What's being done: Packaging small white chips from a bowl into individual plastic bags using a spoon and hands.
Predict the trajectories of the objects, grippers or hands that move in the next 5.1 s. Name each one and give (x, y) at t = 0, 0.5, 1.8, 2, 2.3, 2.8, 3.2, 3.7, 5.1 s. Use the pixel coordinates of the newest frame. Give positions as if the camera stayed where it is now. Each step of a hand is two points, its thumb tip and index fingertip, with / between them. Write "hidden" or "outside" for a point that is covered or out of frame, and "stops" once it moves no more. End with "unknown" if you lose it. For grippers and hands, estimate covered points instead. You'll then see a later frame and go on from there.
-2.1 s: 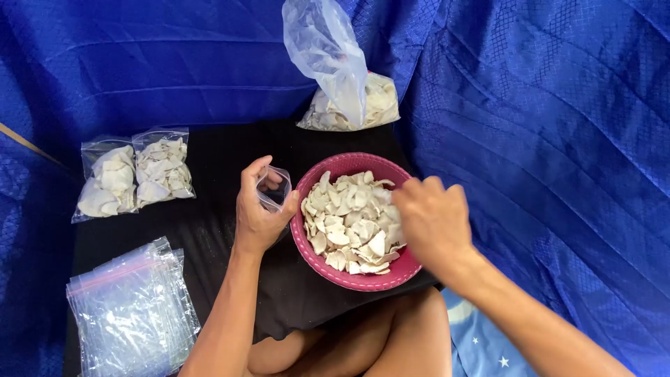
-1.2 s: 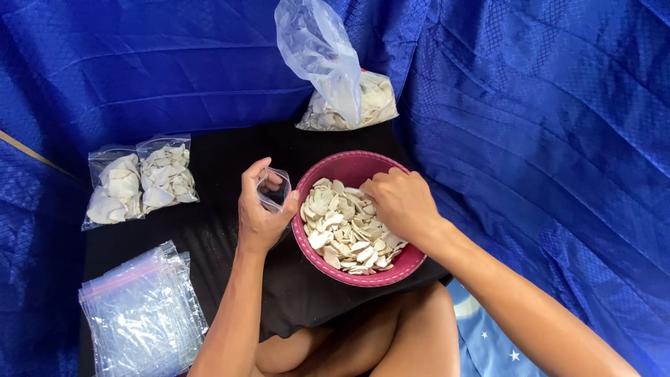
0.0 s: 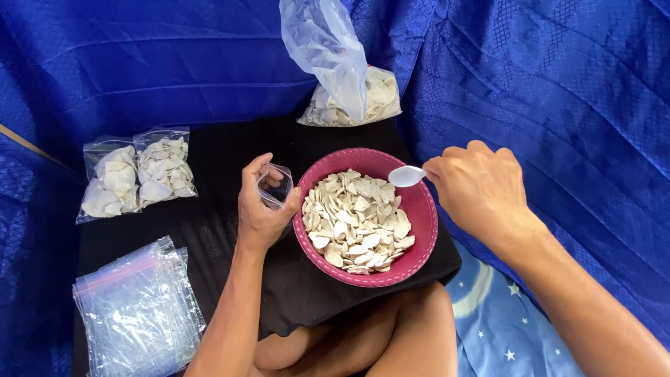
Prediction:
white plastic spoon: (412, 175) hidden (367, 220) (379, 216) (394, 166) (370, 204) (413, 216) (377, 212) (390, 200)
right hand: (437, 172)/(436, 178) (365, 213)/(367, 219) (375, 233)/(371, 238) (397, 218)/(389, 224) (420, 160)/(423, 171) (378, 202)/(378, 207) (433, 203)/(440, 212) (385, 219)/(385, 227) (414, 203)/(413, 199)

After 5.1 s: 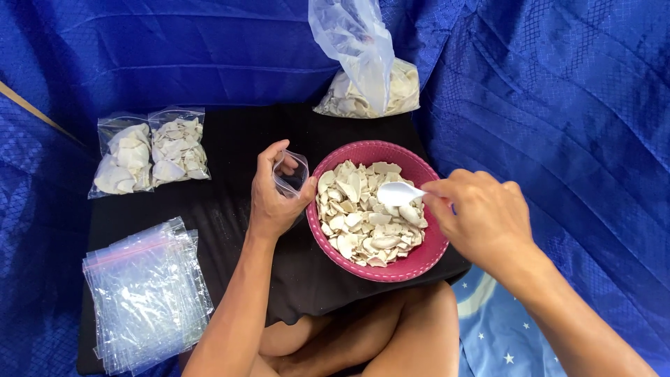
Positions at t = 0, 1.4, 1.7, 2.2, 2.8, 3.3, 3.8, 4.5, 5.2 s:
white plastic spoon: (406, 194) (300, 174) (340, 156) (375, 217) (378, 194) (326, 169) (375, 247) (378, 254) (378, 254)
small clear zip bag: (290, 175) (291, 182) (291, 180) (298, 182) (299, 183) (300, 183) (268, 193) (243, 225) (232, 235)
left hand: (316, 181)/(287, 144) (320, 188)/(290, 145) (319, 189)/(287, 148) (325, 191)/(296, 149) (325, 193)/(295, 150) (327, 193)/(298, 149) (295, 208)/(242, 129) (206, 279)/(215, 259) (205, 294)/(195, 272)
right hand: (431, 198)/(430, 194) (319, 167)/(332, 174) (366, 156)/(376, 160) (388, 221)/(387, 221) (391, 202)/(384, 193) (355, 167)/(361, 179) (387, 238)/(389, 229) (257, 242)/(235, 224) (240, 252)/(231, 226)

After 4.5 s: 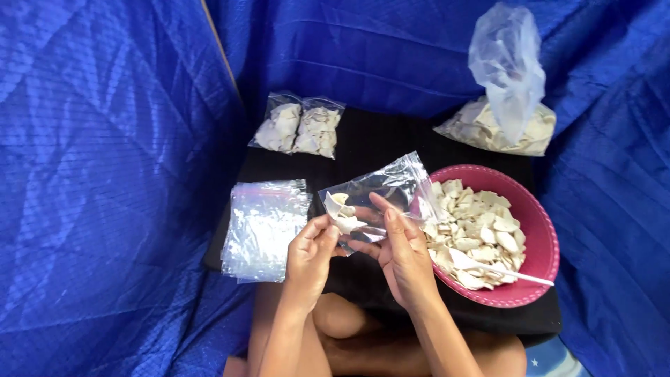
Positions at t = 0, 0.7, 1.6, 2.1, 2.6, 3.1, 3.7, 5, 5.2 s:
small clear zip bag: (379, 199) (366, 204) (359, 200) (335, 192) (304, 198) (322, 199) (316, 203) (344, 207) (332, 208)
left hand: (336, 231)/(343, 220) (335, 241)/(329, 222) (330, 233)/(323, 229) (335, 235)/(315, 210) (329, 233)/(323, 210) (336, 233)/(329, 215) (336, 226)/(333, 222) (318, 225)/(327, 207) (321, 236)/(322, 213)
right hand: (391, 214)/(370, 196) (366, 221)/(361, 199) (377, 221)/(370, 203) (363, 223)/(355, 216) (336, 246)/(342, 213) (354, 231)/(346, 227) (353, 231)/(348, 228) (350, 237)/(350, 236) (355, 239)/(350, 237)

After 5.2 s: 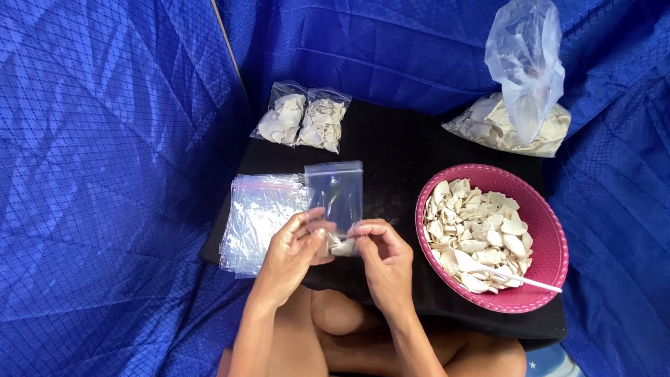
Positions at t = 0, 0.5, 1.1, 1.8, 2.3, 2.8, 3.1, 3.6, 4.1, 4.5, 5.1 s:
white plastic spoon: (504, 274) (504, 274) (504, 274) (504, 274) (504, 274) (523, 237) (528, 192) (578, 214) (530, 222) (550, 257) (558, 221)
small clear zip bag: (335, 205) (345, 203) (367, 234) (381, 245) (389, 240) (412, 237) (423, 241) (427, 238) (428, 237) (427, 241) (428, 243)
left hand: (323, 233)/(325, 210) (319, 220)/(330, 219) (364, 237)/(370, 233) (418, 284)/(369, 191) (407, 266)/(399, 227) (434, 262)/(418, 198) (438, 266)/(433, 199) (446, 263)/(431, 192) stops
right hand: (358, 238)/(353, 236) (364, 245)/(367, 213) (385, 248)/(386, 226) (402, 259)/(390, 240) (503, 250)/(500, 238) (533, 252)/(537, 256) (548, 202)/(539, 203) (609, 221)/(600, 229) (530, 230)/(525, 237) (573, 263)/(568, 272) (578, 231)/(570, 235)

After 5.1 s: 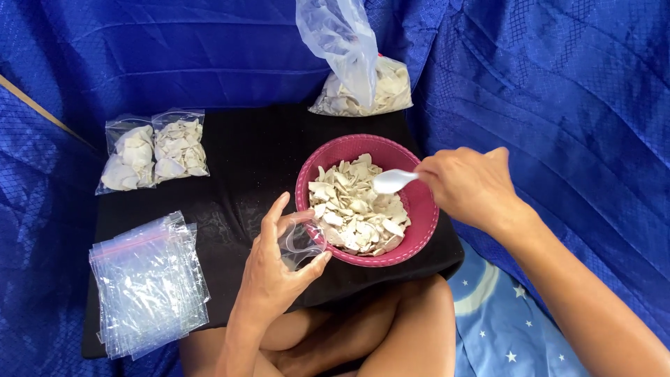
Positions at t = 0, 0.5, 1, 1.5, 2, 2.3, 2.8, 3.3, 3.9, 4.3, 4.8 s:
white plastic spoon: (399, 179) (363, 186) (354, 197) (360, 183) (361, 178) (362, 204) (331, 189) (393, 192) stops
small clear zip bag: (301, 244) (302, 244) (302, 244) (302, 243) (301, 246) (297, 245) (274, 237) (243, 240) (238, 242) (227, 259) (244, 275)
left hand: (327, 258)/(286, 196) (326, 259)/(285, 196) (326, 260)/(287, 198) (326, 261)/(288, 198) (326, 264)/(287, 200) (326, 259)/(282, 196) (303, 251)/(255, 194) (259, 242)/(213, 192) (197, 269)/(216, 250) (200, 279)/(172, 243) (189, 262)/(193, 240)
right hand: (426, 178)/(425, 182) (384, 183)/(379, 184) (377, 196)/(370, 197) (381, 183)/(377, 184) (381, 179)/(375, 178) (383, 203)/(374, 206) (359, 189)/(370, 192) (342, 219)/(341, 203) (253, 256)/(274, 196) (277, 246)/(264, 252) (272, 289)/(254, 247)

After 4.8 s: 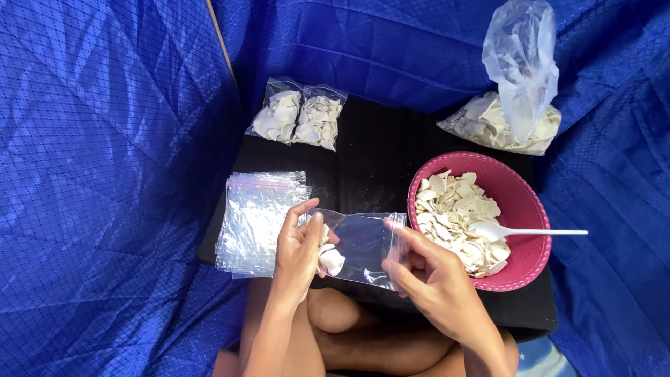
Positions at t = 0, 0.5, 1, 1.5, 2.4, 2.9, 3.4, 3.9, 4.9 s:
white plastic spoon: (523, 231) (523, 231) (523, 231) (523, 231) (523, 231) (523, 231) (493, 228) (504, 248) (485, 209)
small clear zip bag: (358, 247) (372, 255) (383, 244) (400, 252) (374, 229) (398, 239) (405, 236) (413, 235) (417, 238)
left hand: (317, 217)/(317, 200) (345, 216)/(341, 196) (358, 206)/(361, 199) (405, 262)/(403, 217) (370, 205)/(382, 191) (421, 261)/(417, 198) (420, 277)/(423, 199) (427, 273)/(426, 198) (434, 275)/(427, 201)
right hand: (386, 271)/(380, 227) (388, 279)/(388, 239) (389, 276)/(411, 230) (405, 269)/(415, 235) (397, 232)/(382, 201) (408, 245)/(404, 210) (507, 220)/(499, 207) (514, 252)/(519, 256) (495, 216)/(487, 215)

